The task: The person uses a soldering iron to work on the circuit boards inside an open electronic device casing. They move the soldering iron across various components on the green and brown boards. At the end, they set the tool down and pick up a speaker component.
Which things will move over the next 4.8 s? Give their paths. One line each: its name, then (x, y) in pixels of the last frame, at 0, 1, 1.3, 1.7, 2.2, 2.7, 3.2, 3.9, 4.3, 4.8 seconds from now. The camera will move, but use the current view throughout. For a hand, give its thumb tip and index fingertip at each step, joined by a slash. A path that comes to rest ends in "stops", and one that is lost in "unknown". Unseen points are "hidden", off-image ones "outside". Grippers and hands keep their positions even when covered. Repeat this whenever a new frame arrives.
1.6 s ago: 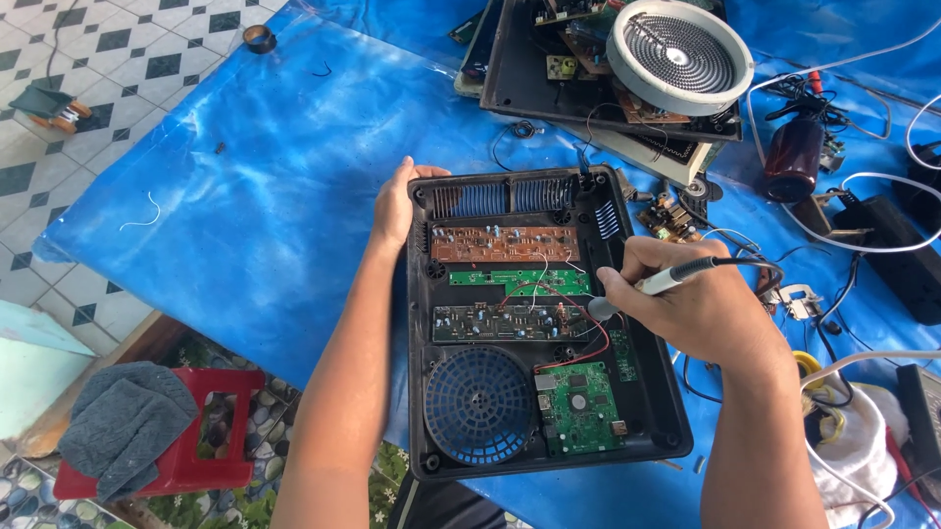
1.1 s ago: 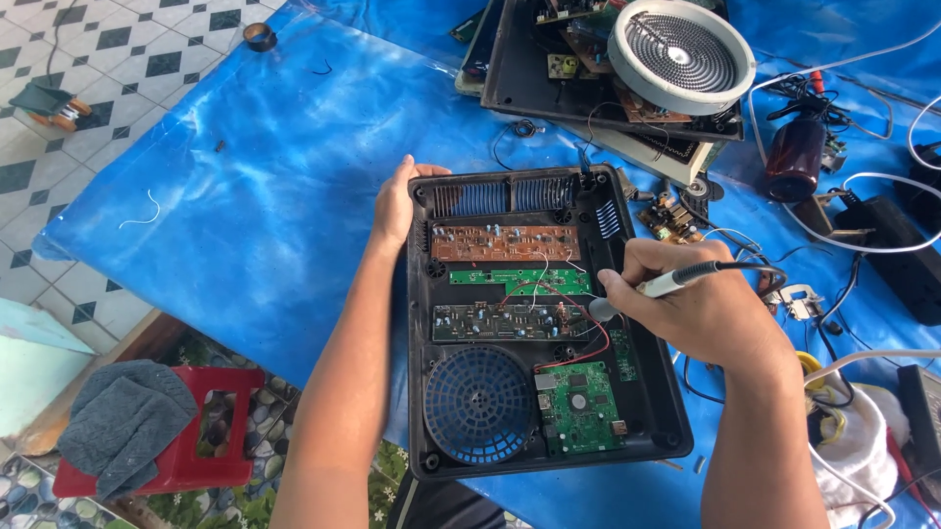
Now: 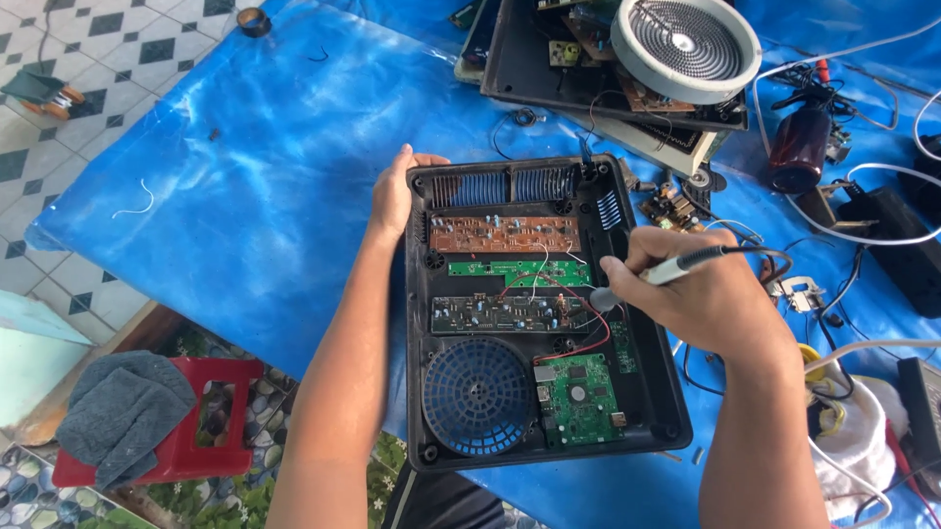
white and grey soldering iron: (650, 276) (648, 276) (646, 276) (647, 277) (646, 278) (647, 277) (647, 277) (703, 285) stops
right hand: (609, 268)/(649, 294) (609, 266)/(645, 291) (608, 264)/(639, 291) (607, 265)/(639, 292) (606, 264)/(638, 292) (605, 265)/(639, 293) (605, 263)/(639, 291) (665, 273)/(689, 294) stops

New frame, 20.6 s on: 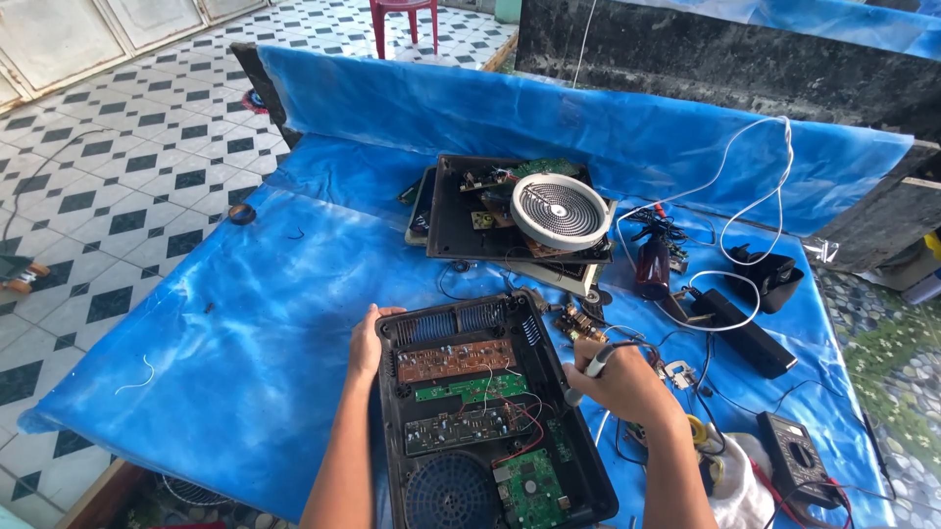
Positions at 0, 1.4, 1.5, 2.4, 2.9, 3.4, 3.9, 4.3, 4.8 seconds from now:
white and grey soldering iron: (588, 375) (589, 374) (588, 375) (588, 376) (587, 373) (589, 376) (587, 376) (585, 374) (672, 337)
right hand: (557, 373)/(585, 386) (559, 375)/(585, 386) (558, 376)/(583, 388) (558, 374)/(584, 387) (561, 372)/(583, 385) (564, 374)/(584, 385) (561, 375)/(583, 388) (561, 376)/(580, 388) (651, 325)/(657, 337)

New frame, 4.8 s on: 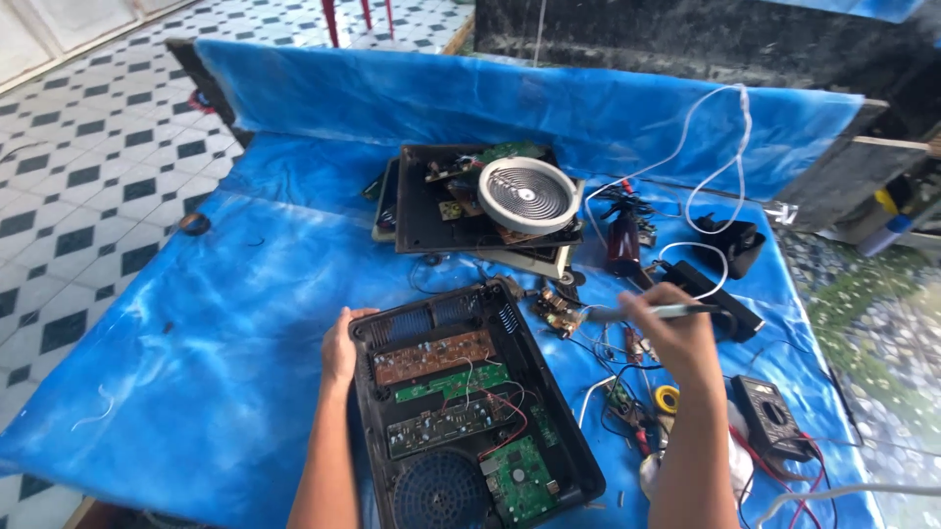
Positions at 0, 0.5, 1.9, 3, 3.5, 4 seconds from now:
white and grey soldering iron: (644, 312) (731, 331) (681, 331) (785, 345) (772, 334) (770, 310)
right hand: (623, 301)/(630, 313) (761, 332)/(737, 347) (700, 314)/(691, 332) (773, 351)/(782, 354) (765, 339)/(775, 339) (760, 321)/(773, 319)

